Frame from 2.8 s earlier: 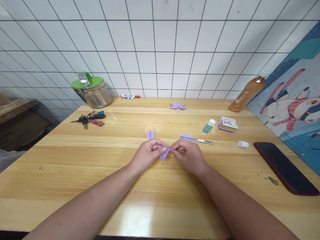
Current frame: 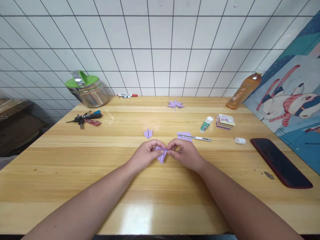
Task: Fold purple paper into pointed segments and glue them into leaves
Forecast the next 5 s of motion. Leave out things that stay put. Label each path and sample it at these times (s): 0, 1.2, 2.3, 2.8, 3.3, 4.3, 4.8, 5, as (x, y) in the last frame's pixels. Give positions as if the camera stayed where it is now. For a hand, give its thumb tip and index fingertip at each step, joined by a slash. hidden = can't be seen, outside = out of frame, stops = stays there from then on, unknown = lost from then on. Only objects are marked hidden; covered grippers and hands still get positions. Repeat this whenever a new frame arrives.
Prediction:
folded purple paper segment: (162, 155) (163, 154) (165, 146) (165, 146) (167, 146) (164, 145) stops
left hand: (167, 152)/(166, 149) (166, 147)/(168, 148) (170, 150)/(168, 145) (170, 150)/(170, 151) (169, 151)/(170, 156) (167, 148)/(167, 151) stops
right hand: (169, 151)/(168, 151) (170, 149)/(165, 148) (167, 146)/(170, 146) (169, 146)/(170, 142) (171, 143)/(170, 136) (168, 148)/(166, 140) (168, 150)/(169, 143) (169, 149)/(168, 144)

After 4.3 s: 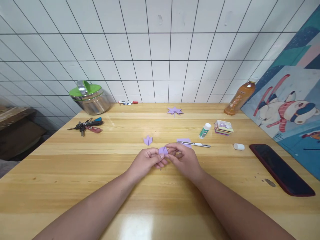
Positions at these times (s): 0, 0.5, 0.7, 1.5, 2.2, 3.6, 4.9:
folded purple paper segment: (163, 152) (163, 153) (163, 153) (162, 157) (162, 161) (165, 148) (163, 155)
left hand: (166, 155)/(167, 158) (166, 156)/(167, 159) (166, 156)/(167, 159) (165, 154)/(166, 161) (167, 155)/(164, 160) (166, 154)/(169, 152) (169, 157)/(169, 161)
right hand: (168, 155)/(165, 147) (167, 157)/(168, 150) (168, 156)/(167, 151) (168, 160)/(164, 161) (163, 162)/(168, 163) (170, 149)/(169, 150) (169, 154)/(167, 154)

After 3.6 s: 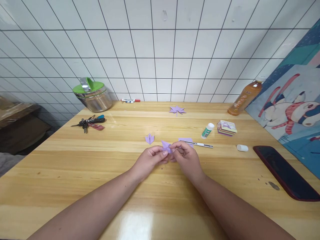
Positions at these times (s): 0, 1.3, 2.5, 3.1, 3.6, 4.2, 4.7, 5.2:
folded purple paper segment: (167, 147) (165, 154) (166, 155) (165, 154) (165, 153) (164, 153) (167, 156) (170, 161)
left hand: (168, 153)/(170, 151) (170, 156)/(171, 161) (169, 158)/(166, 163) (170, 159)/(168, 163) (172, 159)/(173, 160) (170, 158)/(171, 158) (170, 161)/(168, 166) (170, 165)/(166, 169)
right hand: (172, 149)/(171, 149) (171, 153)/(169, 154) (169, 153)/(167, 151) (169, 155)/(171, 155) (168, 153)/(173, 156) (168, 154)/(169, 154) (165, 158)/(166, 155) (167, 156)/(169, 157)

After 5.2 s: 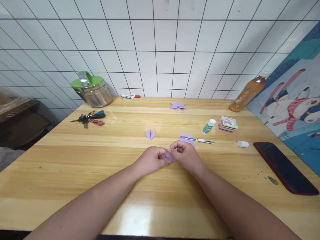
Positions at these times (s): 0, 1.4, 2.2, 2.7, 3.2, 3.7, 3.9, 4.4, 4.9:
folded purple paper segment: (171, 157) (168, 153) (178, 137) stops
folded purple paper segment: (150, 135) (150, 135) (151, 135) (153, 138) (156, 143) (171, 152) (171, 152) (170, 152) (168, 151)
green and white glue stick: (209, 126) (209, 126) (210, 127) (195, 134) (180, 141) (188, 141) (187, 147) (180, 150) (177, 149)
left hand: (171, 160)/(167, 164) (168, 150)/(166, 152) (147, 138)/(151, 136) (152, 149)/(154, 144) (157, 160)/(161, 149) (171, 183)/(174, 157) (172, 183)/(173, 156) (172, 183)/(173, 157) (172, 179)/(174, 156)
right hand: (168, 151)/(170, 152) (169, 153)/(173, 156) (203, 129)/(206, 125) unknown

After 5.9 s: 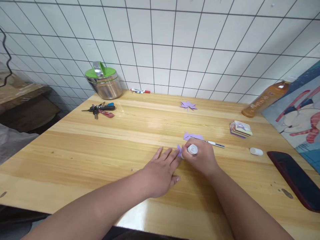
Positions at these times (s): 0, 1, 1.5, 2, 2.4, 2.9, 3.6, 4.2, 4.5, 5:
folded purple paper segment: (187, 137) (187, 137) (187, 137) (187, 137) (187, 137) (187, 137) (188, 139) (190, 138) (187, 146) (183, 148)
green and white glue stick: (190, 151) (195, 141) (223, 127) (220, 125) (214, 128) stops
left hand: (181, 177)/(184, 157) (181, 177)/(184, 156) (181, 171)/(181, 152) (178, 169)/(180, 151) (177, 170)/(181, 151) (177, 170)/(181, 151) (178, 168)/(181, 151) (178, 167)/(182, 151) (176, 161)/(181, 153) (175, 165)/(179, 151)
right hand: (184, 146)/(187, 151) (193, 134)/(194, 139) (226, 128)/(223, 128) (218, 128)/(217, 123) (212, 132)/(214, 129) (214, 133)/(211, 130) (191, 136)/(191, 137) (191, 141)/(194, 142) (188, 148)/(187, 143) (185, 146)/(187, 149)

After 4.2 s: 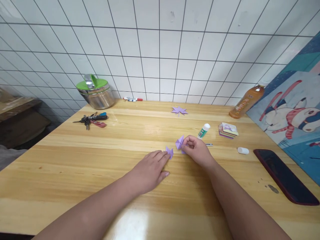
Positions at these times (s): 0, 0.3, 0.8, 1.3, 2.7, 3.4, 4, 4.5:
folded purple paper segment: (180, 143) (178, 150) (175, 153) (174, 154) (175, 155) (176, 155) (175, 154) (178, 145)
left hand: (169, 172)/(173, 156) (168, 166)/(172, 159) (167, 171)/(171, 156) (168, 171)/(171, 157) (169, 171)/(172, 156) (170, 171)/(174, 156) (169, 170)/(173, 155) (166, 150)/(166, 143)
right hand: (181, 146)/(184, 146) (179, 153)/(178, 148) (176, 151)/(179, 153) (177, 151)/(179, 152) (180, 153)/(184, 159) (179, 151)/(184, 158) (179, 152)/(183, 157) (181, 144)/(182, 150)

